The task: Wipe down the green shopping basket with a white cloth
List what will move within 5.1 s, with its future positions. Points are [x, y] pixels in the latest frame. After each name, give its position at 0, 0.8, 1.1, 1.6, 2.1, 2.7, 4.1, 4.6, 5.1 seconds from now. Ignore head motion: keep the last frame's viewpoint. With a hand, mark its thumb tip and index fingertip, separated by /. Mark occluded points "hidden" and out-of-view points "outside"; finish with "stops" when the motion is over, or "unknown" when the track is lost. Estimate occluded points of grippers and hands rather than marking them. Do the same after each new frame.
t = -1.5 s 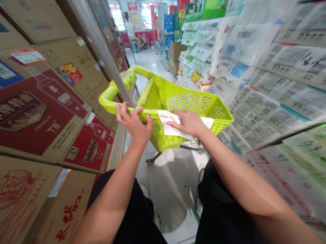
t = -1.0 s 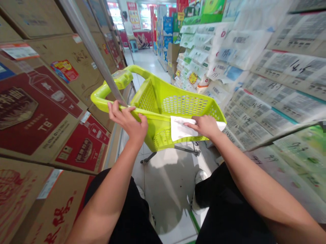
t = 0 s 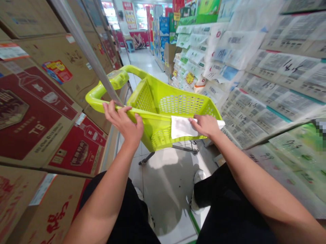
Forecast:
white cloth: [193, 127] [175, 126] [186, 128] [188, 128] [181, 126] [184, 126] [187, 126] [173, 124] [190, 126]
left hand: [138, 116]/[132, 110] [141, 117]/[133, 111] [145, 117]/[138, 112] [148, 118]/[142, 111] stops
right hand: [188, 120]/[195, 123] [172, 116]/[175, 121] [181, 117]/[188, 124] [178, 116]/[177, 120] [168, 110]/[171, 115] [179, 123]/[185, 122] [179, 123]/[184, 121] [164, 123]/[171, 120] [182, 125]/[188, 120]

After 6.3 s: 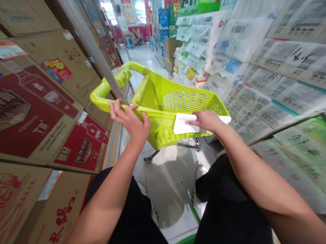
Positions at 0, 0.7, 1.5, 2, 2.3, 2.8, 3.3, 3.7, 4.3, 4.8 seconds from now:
lime green shopping cart: [164, 109] [163, 110] [164, 110] [162, 110] [160, 109] [158, 108] [156, 107] [155, 107] [151, 109] [152, 108]
white cloth: [196, 123] [167, 119] [191, 123] [180, 123] [193, 126] [191, 127] [175, 131] [164, 140] [175, 140] [177, 139]
left hand: [145, 114]/[139, 109] [146, 114]/[140, 108] [149, 112]/[140, 108] [141, 114]/[133, 108] [137, 111]/[130, 106] unknown
right hand: [186, 123]/[193, 119] [156, 118]/[165, 113] [180, 122]/[189, 119] [169, 121]/[181, 121] [185, 125]/[195, 123] [187, 127]/[189, 120] [173, 131]/[171, 121] [170, 147]/[176, 141] [158, 155]/[163, 148] [168, 149]/[176, 140]

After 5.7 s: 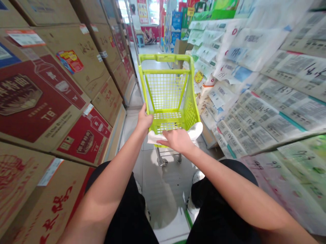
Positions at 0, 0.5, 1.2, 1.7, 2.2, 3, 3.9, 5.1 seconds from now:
lime green shopping cart: [168, 102] [172, 100] [171, 102] [171, 102] [168, 102] [170, 102] [168, 103] [175, 103]
white cloth: [176, 137] [185, 133] [178, 133] [181, 137] [173, 134] [173, 135] [172, 137] [180, 139]
left hand: [155, 116]/[153, 102] [160, 112]/[157, 99] [152, 113]/[149, 98] [157, 115]/[153, 101] [146, 111]/[145, 97] [147, 112]/[147, 97] [144, 114]/[143, 99] [154, 116]/[148, 104]
right hand: [157, 142]/[167, 136] [171, 138]/[179, 134] [166, 139]/[173, 135] [156, 142]/[165, 138] [161, 138]/[170, 135] [159, 140]/[169, 138] [158, 142]/[166, 139] [163, 143]/[170, 140]

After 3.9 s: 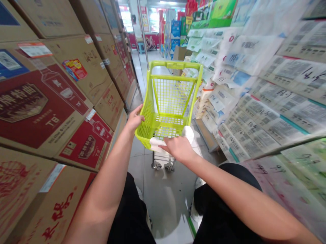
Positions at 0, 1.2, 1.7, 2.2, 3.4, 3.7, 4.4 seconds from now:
lime green shopping cart: [169, 108] [176, 108] [171, 106] [175, 106] [179, 108] [184, 108] [172, 111]
white cloth: [173, 141] [181, 143] [178, 139] [180, 144] [181, 146] [180, 148] [163, 154]
left hand: [146, 119]/[145, 104] [156, 120]/[149, 109] [151, 118]/[147, 105] [158, 122]/[152, 109] [155, 123]/[154, 109] [161, 125]/[158, 110] [141, 119]/[143, 106]
right hand: [159, 146]/[167, 144] [165, 147]/[171, 144] [169, 144]/[173, 141] [160, 147]/[165, 144] [165, 151]/[169, 147] [162, 150]/[165, 147] [166, 161]/[167, 152]

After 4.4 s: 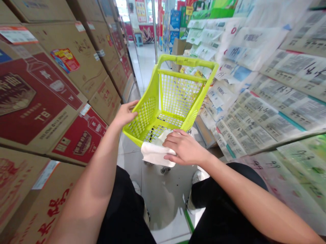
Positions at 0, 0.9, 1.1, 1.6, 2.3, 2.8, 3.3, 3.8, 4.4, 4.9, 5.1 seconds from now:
lime green shopping cart: [171, 107] [170, 110] [168, 110] [167, 111] [168, 109] [168, 107] [176, 108] [189, 111] [193, 111] [186, 108] [187, 108]
white cloth: [160, 150] [177, 147] [176, 145] [187, 130] [187, 122] [175, 126] [165, 132] [173, 131] [183, 132] [199, 123] [181, 127]
left hand: [138, 114]/[140, 101] [171, 159]/[157, 151] [168, 160]/[156, 152] [168, 158]/[169, 153] [161, 154]/[156, 151] [134, 147]/[138, 143] [121, 137]/[127, 121] [139, 120]/[137, 111] [140, 124]/[144, 114] [136, 121]/[137, 113] [136, 121]/[138, 113]
right hand: [164, 157]/[164, 148] [184, 131]/[185, 132] [187, 121]/[189, 124] [203, 106]/[202, 102] [175, 130]/[183, 134] [156, 141]/[160, 132] [139, 139]/[146, 135] [144, 133]/[148, 127] [158, 131]/[167, 130] [167, 127]/[175, 124] [147, 137]/[157, 126]

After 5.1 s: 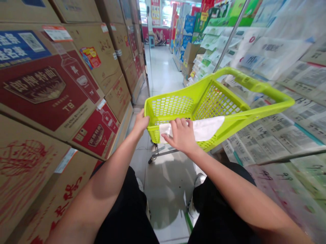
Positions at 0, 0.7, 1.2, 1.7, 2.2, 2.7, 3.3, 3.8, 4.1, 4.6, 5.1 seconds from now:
white cloth: [195, 129] [210, 126] [197, 128] [200, 127] [217, 123] [222, 119] [213, 123] [198, 125] [191, 126] [209, 124] [212, 122]
left hand: [149, 119]/[151, 112] [149, 116]/[149, 110] [153, 121]/[149, 111] [153, 121]/[149, 110] [159, 116]/[157, 105] [170, 125]/[162, 123] [170, 124]/[162, 125] [169, 121]/[161, 124] [163, 117]/[158, 123] [164, 117]/[159, 124] [161, 115]/[156, 121]
right hand: [162, 135]/[170, 125] [182, 127]/[184, 122] [167, 129]/[172, 127] [172, 127]/[178, 126] [187, 124]/[188, 122] [194, 118]/[196, 119] [194, 119]/[195, 116] [186, 122]/[192, 121] [184, 120]/[189, 122] [198, 117]/[201, 120] [205, 113]/[207, 118]

